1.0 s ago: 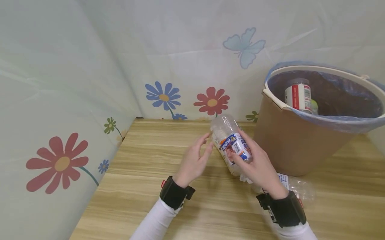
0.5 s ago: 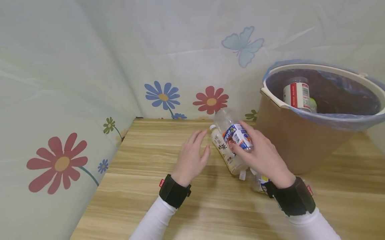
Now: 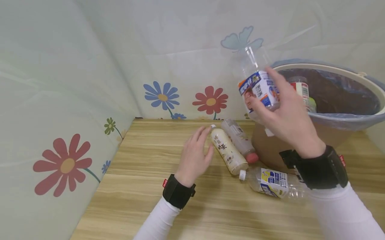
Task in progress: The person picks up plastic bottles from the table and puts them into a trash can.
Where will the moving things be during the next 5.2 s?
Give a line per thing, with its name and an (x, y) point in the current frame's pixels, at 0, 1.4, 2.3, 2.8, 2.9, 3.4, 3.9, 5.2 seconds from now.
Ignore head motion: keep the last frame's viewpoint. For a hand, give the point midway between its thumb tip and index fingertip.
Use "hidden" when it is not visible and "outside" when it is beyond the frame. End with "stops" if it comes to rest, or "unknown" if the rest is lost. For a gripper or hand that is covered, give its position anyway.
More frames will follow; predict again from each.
clear bottle with blue and orange label: (259, 89) (285, 77) (286, 83) stops
cream milk tea bottle: (228, 151) (228, 151) (228, 151) (226, 142) (225, 142) (222, 141) (214, 140) (204, 147)
left hand: (214, 134) (217, 135) (231, 149) (242, 157) (242, 158) (239, 157) (224, 157) (199, 149)
right hand: (258, 85) (283, 88) (257, 135) (256, 136) (256, 136) (254, 137) (254, 137) (252, 139)

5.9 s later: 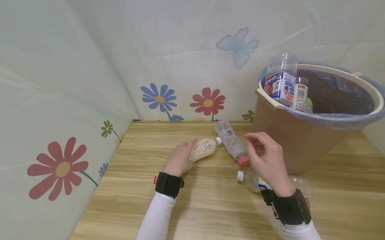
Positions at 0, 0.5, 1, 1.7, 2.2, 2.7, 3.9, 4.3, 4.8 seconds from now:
cream milk tea bottle: (202, 149) (209, 135) (222, 133) (232, 137) (238, 140) (237, 141) (345, 47) (324, 91) (323, 89)
left hand: (198, 150) (207, 139) (220, 134) (225, 136) (226, 139) (224, 139) (233, 140) stops
right hand: (248, 139) (246, 139) (241, 134) (242, 131) (240, 134) (240, 133) (344, 46) (357, 50) (321, 68)

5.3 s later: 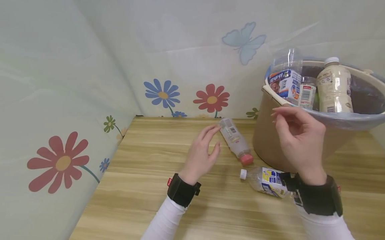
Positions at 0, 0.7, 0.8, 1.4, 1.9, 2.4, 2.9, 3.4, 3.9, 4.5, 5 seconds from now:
clear bottle with blue and yellow label: (273, 182) (273, 182) (273, 182) (273, 182) (272, 181) (271, 184) (264, 184) (245, 151) (235, 147) (230, 151) (228, 145)
left hand: (222, 134) (225, 150) (225, 151) (233, 163) (236, 175) (234, 177) (230, 165) (215, 130) (216, 128) (221, 132) (220, 131)
right hand: (277, 114) (247, 142) (246, 143) (253, 160) (267, 178) (269, 183) (262, 182) (247, 148) (239, 143) (234, 147) (231, 149)

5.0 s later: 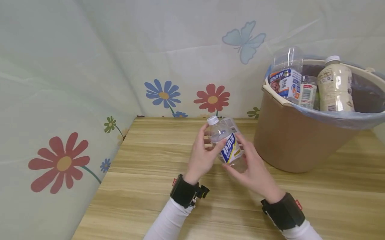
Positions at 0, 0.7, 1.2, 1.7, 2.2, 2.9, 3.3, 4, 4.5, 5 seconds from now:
clear bottle with blue and yellow label: (228, 145) (232, 145) (237, 142) (270, 105) (354, 44) (316, 85) (311, 84) stops
translucent bottle with red cap: (232, 125) (232, 125) (232, 125) (232, 125) (232, 125) (232, 125) (232, 125) (232, 125) (232, 125) (227, 136)
left hand: (221, 130) (223, 131) (220, 128) (223, 127) (229, 130) (228, 131) (224, 129) (219, 140) (220, 144) (220, 144)
right hand: (232, 149) (235, 147) (242, 143) (278, 105) (352, 50) (338, 65) (304, 85) (256, 133) (245, 142) (239, 146)

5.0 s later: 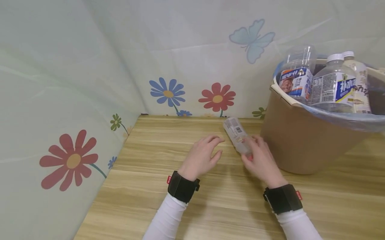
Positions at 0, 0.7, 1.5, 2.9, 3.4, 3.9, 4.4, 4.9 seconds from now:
translucent bottle with red cap: (238, 137) (236, 139) (227, 159) (226, 149) (227, 139) (224, 142) (228, 148) (238, 146)
left hand: (225, 145) (220, 143) (212, 143) (209, 130) (215, 126) (216, 127) (222, 129) (221, 127)
right hand: (245, 146) (246, 150) (243, 162) (233, 153) (232, 145) (229, 149) (230, 146) (240, 140)

